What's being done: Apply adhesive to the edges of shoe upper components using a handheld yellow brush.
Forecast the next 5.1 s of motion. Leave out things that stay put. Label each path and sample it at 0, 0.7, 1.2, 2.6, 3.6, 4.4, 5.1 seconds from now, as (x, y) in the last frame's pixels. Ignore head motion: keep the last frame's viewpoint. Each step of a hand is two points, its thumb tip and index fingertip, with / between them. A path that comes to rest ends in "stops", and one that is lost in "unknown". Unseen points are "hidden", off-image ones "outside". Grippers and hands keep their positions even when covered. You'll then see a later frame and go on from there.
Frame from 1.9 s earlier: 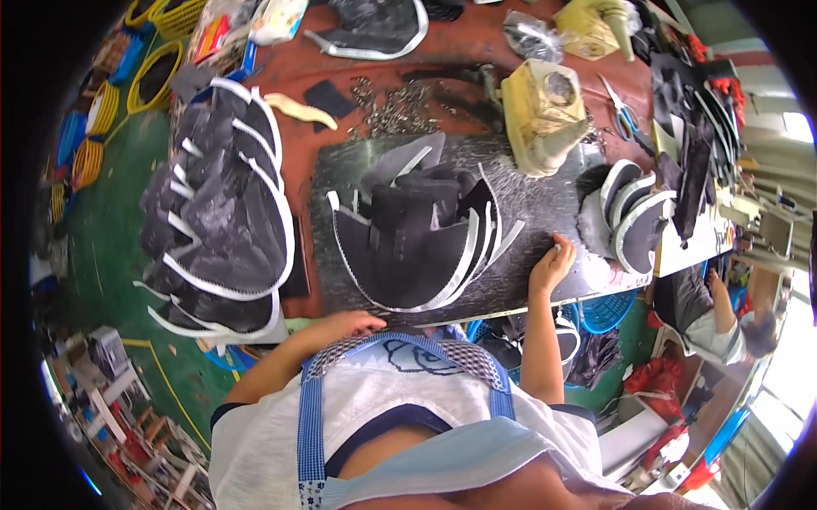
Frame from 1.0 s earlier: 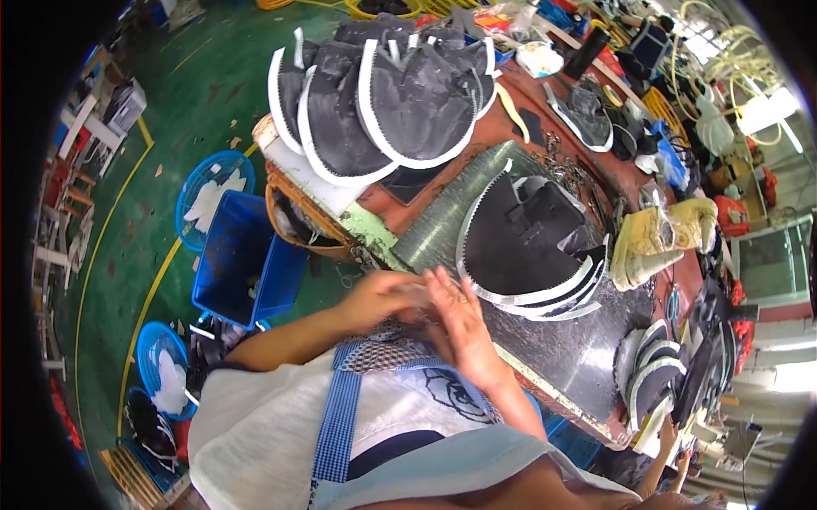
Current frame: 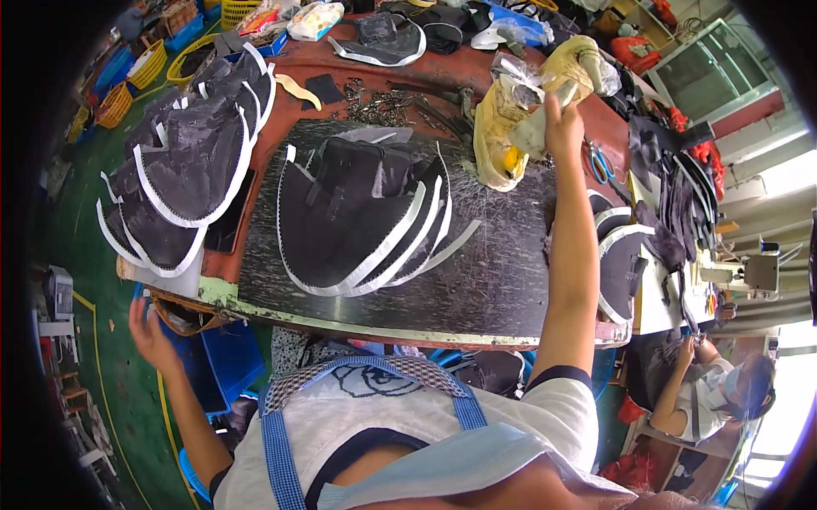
yellow glue brush: (512, 159) (512, 159) (512, 159) (512, 159) (463, 172) (439, 138) (497, 204)
glue-crusted cone cap: (541, 120) (543, 81) stops
black shoe upper with white edging: (342, 232) (340, 238) (345, 255) (372, 239) (391, 247) stops
left hand: (148, 311)/(135, 300) (348, 196)/(343, 175) (357, 231)/(371, 190) (412, 215)/(444, 182) (422, 279)/(422, 229) (423, 278)/(421, 229) (408, 262)/(411, 237)
right hand: (545, 97)/(553, 101) (526, 122)/(546, 125) (477, 152)/(483, 148) (503, 193)/(514, 189) (469, 175)/(470, 175) (443, 139)/(446, 137) (501, 188)/(495, 196)

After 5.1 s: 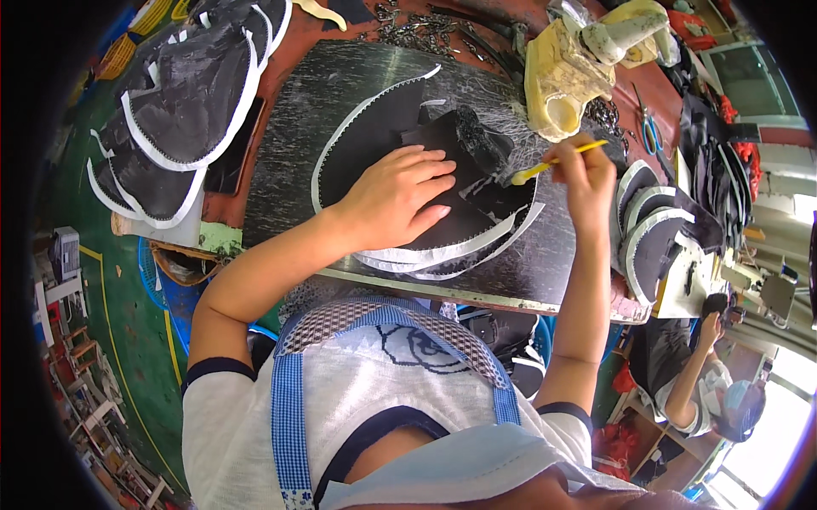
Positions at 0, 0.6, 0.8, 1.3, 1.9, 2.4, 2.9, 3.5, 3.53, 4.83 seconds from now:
yellow glue brush: (557, 161) (482, 150) (598, 134) (593, 150) (583, 154) (574, 150) (418, 171) (446, 289) (454, 282) (600, 117)
black shoe upper with white edging: (421, 185) (422, 194) (423, 212) (432, 197) (437, 192) (424, 194) (408, 209) (412, 217) (413, 214) outside
left hand: (443, 211)/(449, 182) (395, 181)/(382, 104) (364, 181)/(356, 100) (398, 199)/(340, 115) (394, 210)/(342, 126) (346, 173)/(364, 166) (355, 177)/(371, 167) (360, 169)/(356, 163) (359, 168)/(355, 162) outside
right hand: (560, 142)/(550, 149) (472, 143)/(483, 145) (606, 120)/(594, 139) (611, 144)/(599, 147) (585, 153)/(584, 157) (589, 143)/(578, 142) (423, 178)/(417, 166) (459, 287)/(447, 275) (473, 275)/(464, 263) (607, 115)/(603, 123)

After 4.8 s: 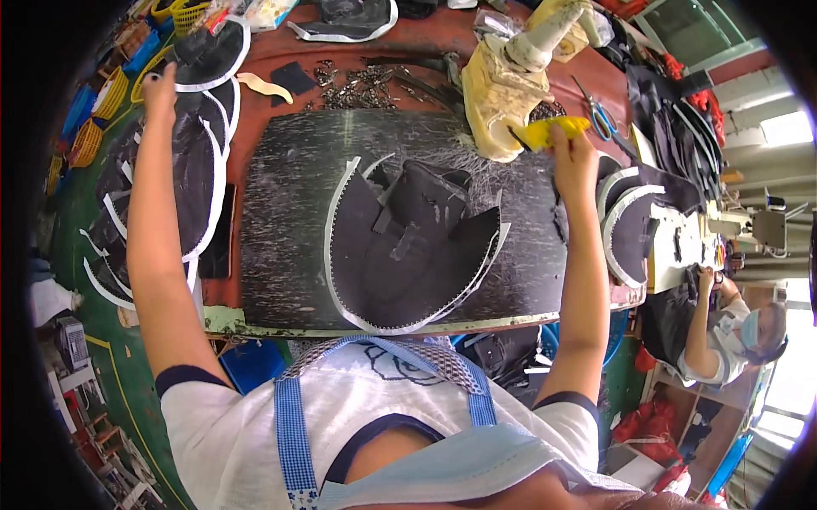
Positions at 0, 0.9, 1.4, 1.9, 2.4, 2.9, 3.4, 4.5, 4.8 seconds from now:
yellow glue brush: (549, 130) (428, 127) (498, 178) (459, 171) (528, 136) (554, 181) (482, 248) (409, 223) (435, 243)
black shoe upper with white edging: (408, 261) (420, 258) (422, 259) (418, 263) (419, 258) (425, 256) (423, 256) (415, 258) (411, 259)
left hand: (176, 62)/(167, 71) (419, 269)/(428, 220) (418, 266)/(429, 219) (396, 251)/(394, 209) (371, 248)/(364, 205) (388, 259)/(362, 194) (390, 263)/(361, 195) (358, 233)/(365, 224) (353, 227)/(356, 219)
right hand: (554, 127)/(553, 134) (426, 123)/(441, 128) (497, 157)/(488, 166) (462, 166)/(460, 170) (519, 137)/(522, 142) (557, 172)/(545, 177) (473, 260)/(470, 254) (416, 237)/(400, 229) (443, 263)/(427, 250)

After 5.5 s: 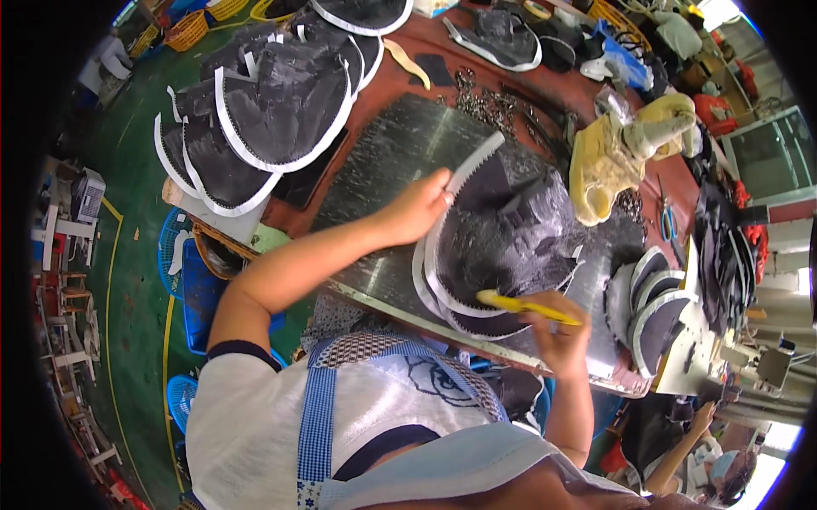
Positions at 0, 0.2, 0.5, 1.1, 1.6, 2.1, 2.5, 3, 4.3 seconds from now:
yellow glue brush: (526, 306) (632, 288) (625, 205) (543, 182) (525, 167) (590, 222) (552, 185) (564, 224) (609, 197)
black shoe upper with white edging: (498, 242) (475, 82) (377, 9) (352, 20) stops
black shoe upper with white edging: hidden (508, 269) (508, 269) (501, 267) (499, 267) (497, 267) (497, 266) (499, 266) (497, 255)
left hand: (448, 188)/(449, 182) (402, 69)/(404, 65) (383, 33)/(366, 13) (478, 254)/(511, 236) (479, 254)/(510, 235) (477, 248)/(510, 235) (467, 253)/(476, 208) (465, 253)/(482, 203) (455, 235)/(449, 168)
right hand: (535, 311)/(531, 299) (635, 285)/(629, 280) (629, 202)/(624, 208) (546, 184)/(553, 185) (526, 164)/(537, 166) (589, 208)/(575, 215) (556, 180)/(552, 188) (560, 212)/(563, 216) (615, 194)/(619, 197)

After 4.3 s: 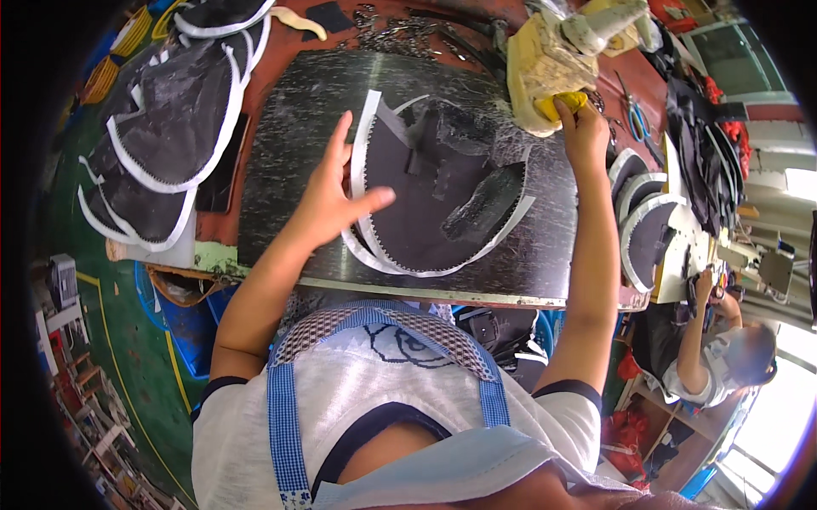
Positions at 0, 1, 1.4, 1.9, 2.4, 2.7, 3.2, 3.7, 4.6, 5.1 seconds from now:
yellow glue brush: (560, 105) (464, 245) (485, 232) (606, 162) (572, 100) (577, 120) (492, 121) (509, 138) (473, 164) (563, 129)
black shoe upper with white edging: (434, 201) (433, 194) (434, 188) (433, 161) (234, 5) (235, 11) stops
black shoe upper with white edging: hidden hidden hidden (425, 200) (425, 200) (425, 200) (431, 207) (436, 208) (422, 162) (421, 159)
left hand: (385, 190)/(357, 119) (361, 150)/(355, 144) (360, 146)/(355, 138) (363, 118)/(360, 107) (205, 21)/(183, 16) (428, 216)/(455, 168) (421, 237)/(445, 189) (400, 180)/(398, 116) (388, 193)/(372, 114) (384, 192)/(363, 106)
right hand: (567, 100)/(572, 103) (463, 247)/(443, 231) (478, 235)/(476, 230) (609, 167)/(604, 171) (574, 92)/(578, 97) (575, 110)/(566, 115) (486, 110)/(487, 118) (519, 128)/(509, 145) (498, 146)/(499, 157) (558, 123)/(555, 132)

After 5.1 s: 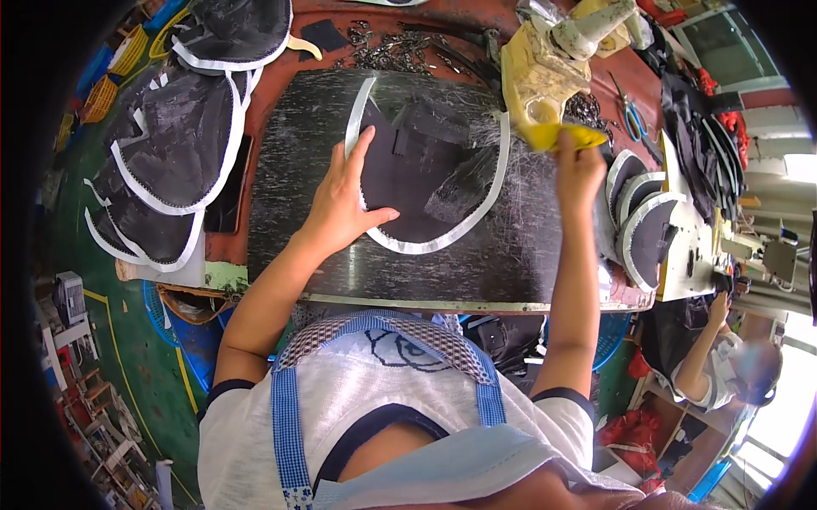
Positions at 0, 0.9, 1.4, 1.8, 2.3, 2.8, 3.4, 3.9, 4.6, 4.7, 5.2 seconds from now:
yellow glue brush: (563, 136) (447, 226) (484, 195) (509, 190) (566, 121) (573, 122) stops
black shoe upper with white edging: (425, 176) (424, 178) (423, 173) (430, 176) (337, 186) (355, 172) outside stops
stack of black shoe uppers with white edging: (641, 223) (641, 223) (641, 223) (641, 223) (641, 223) (641, 223) (636, 232) (624, 217) (391, 202) (384, 216) (397, 243)
left hand: (390, 208)/(366, 125) (352, 158)/(354, 161) (354, 158)/(351, 152) (370, 181)/(369, 164) (296, 151)/(297, 137) (291, 107)/(286, 93) (418, 29)/(416, 9) (630, 199)/(622, 186) (328, 292)/(332, 271) (295, 293)/(284, 253) (370, 231)/(401, 156)
right hand: (557, 133)/(555, 142) (437, 221)/(428, 212) (473, 220)/(467, 210) (517, 183)/(520, 180) (521, 128)/(531, 108) (420, 141)/(413, 134) (669, 254)/(667, 259) (657, 233)/(647, 231) (426, 149)/(444, 111) (446, 155)/(459, 131) (451, 141)/(453, 138)

